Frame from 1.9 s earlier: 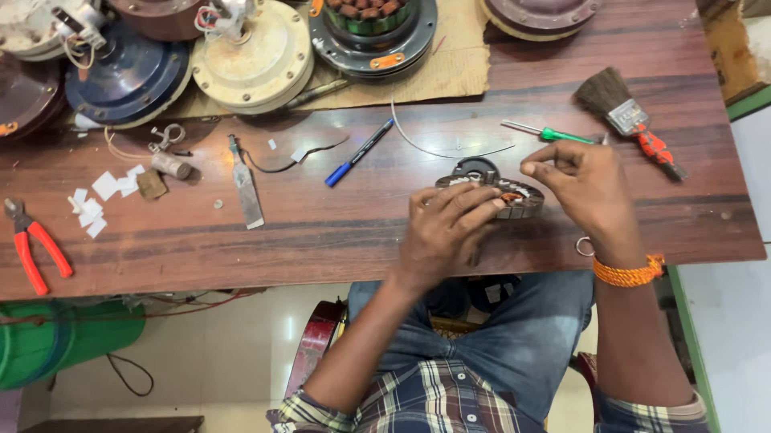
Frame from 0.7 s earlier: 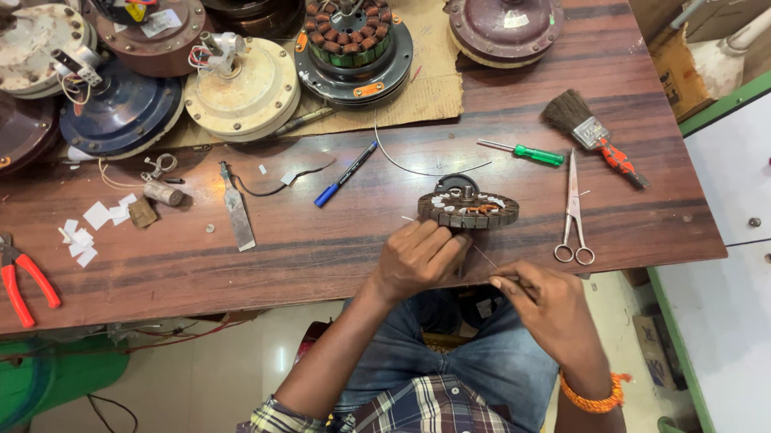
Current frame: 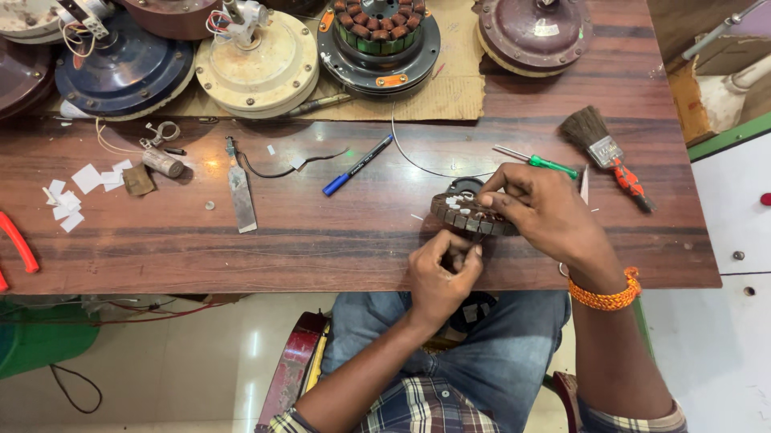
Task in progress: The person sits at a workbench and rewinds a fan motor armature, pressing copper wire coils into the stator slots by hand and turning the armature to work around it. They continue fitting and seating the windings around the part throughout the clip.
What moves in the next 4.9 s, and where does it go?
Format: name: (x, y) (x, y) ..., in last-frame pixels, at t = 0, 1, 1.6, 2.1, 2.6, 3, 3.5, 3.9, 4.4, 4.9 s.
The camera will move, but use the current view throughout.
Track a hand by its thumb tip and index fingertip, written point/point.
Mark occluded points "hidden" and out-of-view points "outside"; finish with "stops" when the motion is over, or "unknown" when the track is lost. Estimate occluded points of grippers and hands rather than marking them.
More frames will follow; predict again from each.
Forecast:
fan motor stator with shaft: (475, 215) (499, 220) (499, 232) (479, 223) (444, 216) (454, 209) (475, 215) (468, 222) (470, 222) (463, 217)
small bundle of copper wire: hidden (542, 262) (491, 275) (510, 295) (525, 281) (538, 270) (554, 256) (502, 280) (478, 279) (501, 250)
left hand: (476, 248)/(466, 255) (489, 238)/(509, 212) (477, 247)/(502, 221) (451, 267)/(464, 253) (437, 240)/(430, 240) (449, 229)/(439, 227) (463, 237)/(480, 209) (464, 244)/(478, 220) (454, 288)/(483, 254) (447, 257)/(446, 249)
right hand: (485, 200)/(486, 200) (517, 256)/(525, 253) (480, 267)/(481, 260) (487, 287)/(492, 276) (462, 203)/(465, 196) (500, 194)/(502, 195) (517, 252)/(514, 245) (478, 269)/(482, 257) (464, 267)/(464, 259) (477, 244)/(493, 241)

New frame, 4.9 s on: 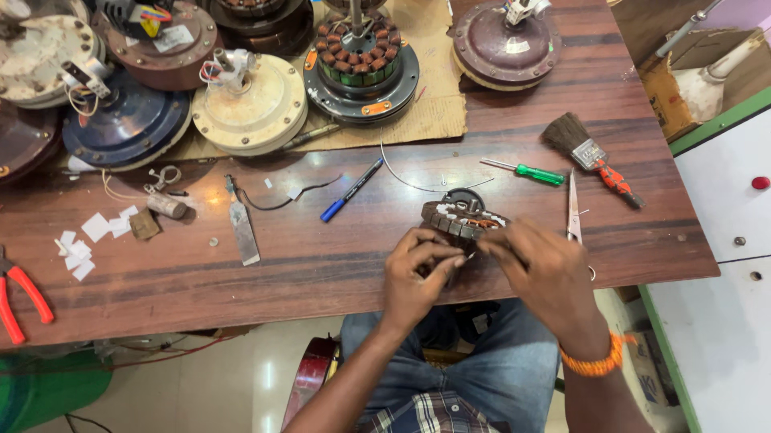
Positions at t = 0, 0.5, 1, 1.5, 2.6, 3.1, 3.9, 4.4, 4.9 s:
fan motor stator with shaft: (466, 221) (461, 222) (479, 226) (491, 229) (482, 236) (468, 235) (482, 225) (487, 230) (481, 237)
small bundle of copper wire: (506, 248) (530, 249) (553, 250) (575, 251) (544, 295) hidden hidden (544, 279) (516, 304)
left hand: (455, 262)/(454, 254) (456, 251)/(456, 251) (479, 245)/(475, 245) (483, 248)/(506, 221) (479, 277)/(476, 268) (469, 261)/(468, 267) (488, 256)/(485, 244) (484, 252)/(495, 219) (470, 291)/(487, 271)
right hand: (482, 244)/(497, 240) (475, 211)/(475, 209) (523, 204)/(526, 204) (543, 253)/(538, 247) (518, 292)/(519, 283) (478, 222)/(480, 218) (540, 213)/(540, 212) (516, 279)/(517, 272) (489, 299)/(487, 292)

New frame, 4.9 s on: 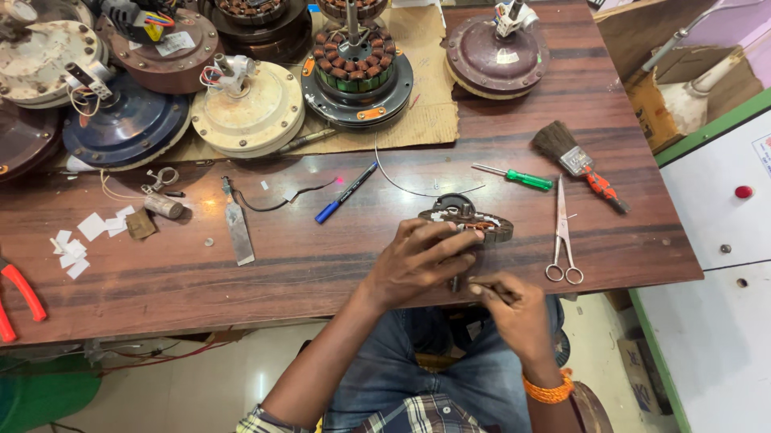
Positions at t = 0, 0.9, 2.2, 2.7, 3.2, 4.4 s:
fan motor stator with shaft: (465, 225) (457, 225) (486, 216) (475, 221) (469, 222) (462, 217)
small bundle of copper wire: (500, 292) hidden (564, 247) (496, 274) (515, 301) hidden
left hand: (455, 278)/(471, 257) (456, 255)/(457, 254) (477, 240)/(494, 207) (460, 236)/(487, 211) (448, 265)/(470, 249) (459, 238)/(451, 242)
right hand: (474, 287)/(473, 281) (468, 212)/(467, 208) (532, 247)/(529, 243) (486, 266)/(481, 256) (490, 301)/(489, 277) (492, 196)/(493, 198)

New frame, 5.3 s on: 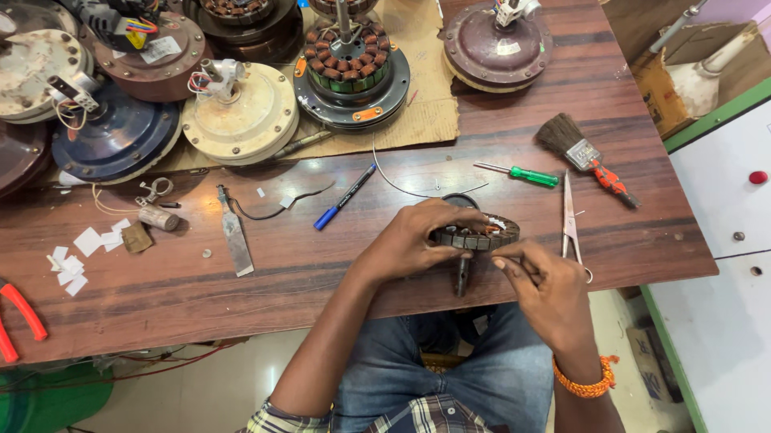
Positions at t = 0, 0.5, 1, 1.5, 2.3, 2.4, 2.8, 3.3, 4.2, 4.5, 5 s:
fan motor stator with shaft: (472, 232) (474, 231) (472, 243) (458, 238) (482, 237) (480, 236) (473, 239) (479, 244) (464, 248) (469, 241) (481, 245)
small bundle of copper wire: (524, 266) (501, 299) (519, 286) (536, 276) (562, 261) (546, 275) (516, 292) (506, 307) hidden hidden (561, 253)
left hand: (463, 258)/(482, 215) (460, 282)/(481, 268) (470, 285)/(466, 276) (458, 269)/(456, 269) (477, 263)/(491, 220) (475, 261)/(487, 220) (468, 263)/(479, 228) (465, 292)/(479, 277) (465, 274)/(463, 278) (465, 258)/(459, 264) (472, 264)/(501, 234)
right hand: (501, 261)/(504, 255) (482, 290)/(480, 281) (493, 278)/(498, 274) (469, 226)/(471, 221) (525, 263)/(526, 257) (516, 276)/(520, 269) (490, 285)/(494, 276) (484, 297)/(481, 293) (475, 236)/(475, 230) (490, 210)/(492, 206) (531, 257)/(525, 251)

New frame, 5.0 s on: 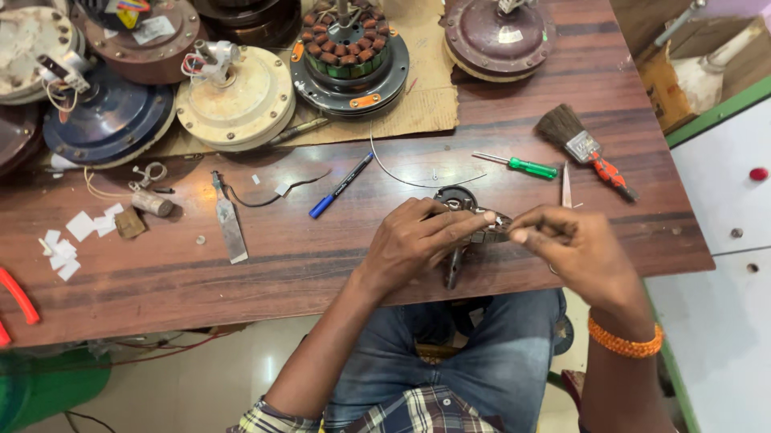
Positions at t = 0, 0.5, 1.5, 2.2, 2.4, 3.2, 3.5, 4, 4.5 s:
fan motor stator with shaft: (467, 225) (462, 223) (452, 250) (455, 229) (461, 232) (461, 237) (465, 239) (463, 245) (445, 241)
small bundle of copper wire: (548, 235) (481, 267) (493, 269) (539, 241) (551, 234) (498, 281) (481, 296) (523, 307) hidden
left hand: (458, 245)/(487, 213) (452, 243)/(464, 206) (452, 282)/(445, 275) (447, 255)/(440, 247) (458, 255)/(479, 225) (453, 257)/(470, 227) (453, 302)/(475, 268) (461, 280)/(456, 278) (445, 267)/(441, 272)
right hand: (518, 238)/(513, 233) (473, 257)/(471, 251) (468, 263)/(477, 251) (505, 211)/(505, 209) (521, 236)/(518, 230) (478, 275)/(480, 266) (463, 282)/(464, 280) (498, 295)/(502, 287) (461, 230)/(467, 225)

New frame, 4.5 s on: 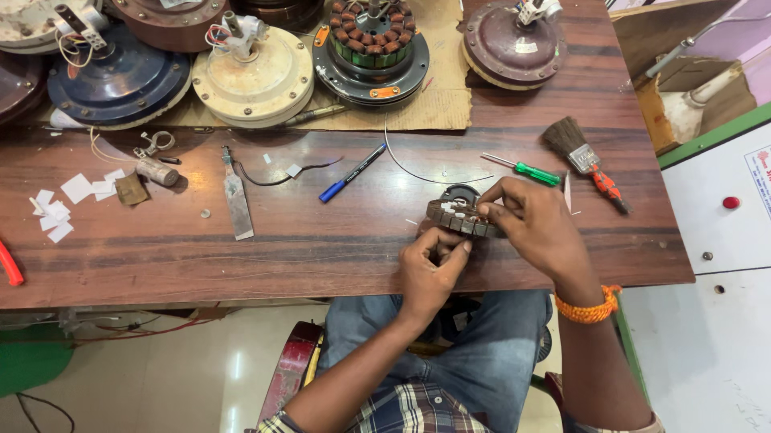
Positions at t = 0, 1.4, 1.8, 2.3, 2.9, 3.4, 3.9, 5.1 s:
fan motor stator with shaft: (467, 219) (491, 216) (503, 222) (495, 225) (472, 219) (492, 216) (490, 207) (488, 225)
small bundle of copper wire: hidden (496, 258) (507, 274) (542, 282) (550, 245) (555, 218) (536, 240) (519, 295)
left hand: (466, 243)/(460, 249) (477, 232)/(494, 209) (490, 272)/(514, 249) (489, 255)/(489, 250) (470, 238)/(464, 247) (482, 234)/(509, 201) (481, 227)/(495, 200) (468, 266)/(481, 250)
right hand: (484, 209)/(489, 206) (490, 249)/(488, 245) (500, 263)/(500, 262) (522, 273)/(531, 267) (486, 205)/(488, 201) (528, 215)/(525, 218) (510, 236)/(515, 231) (498, 289)/(505, 283)

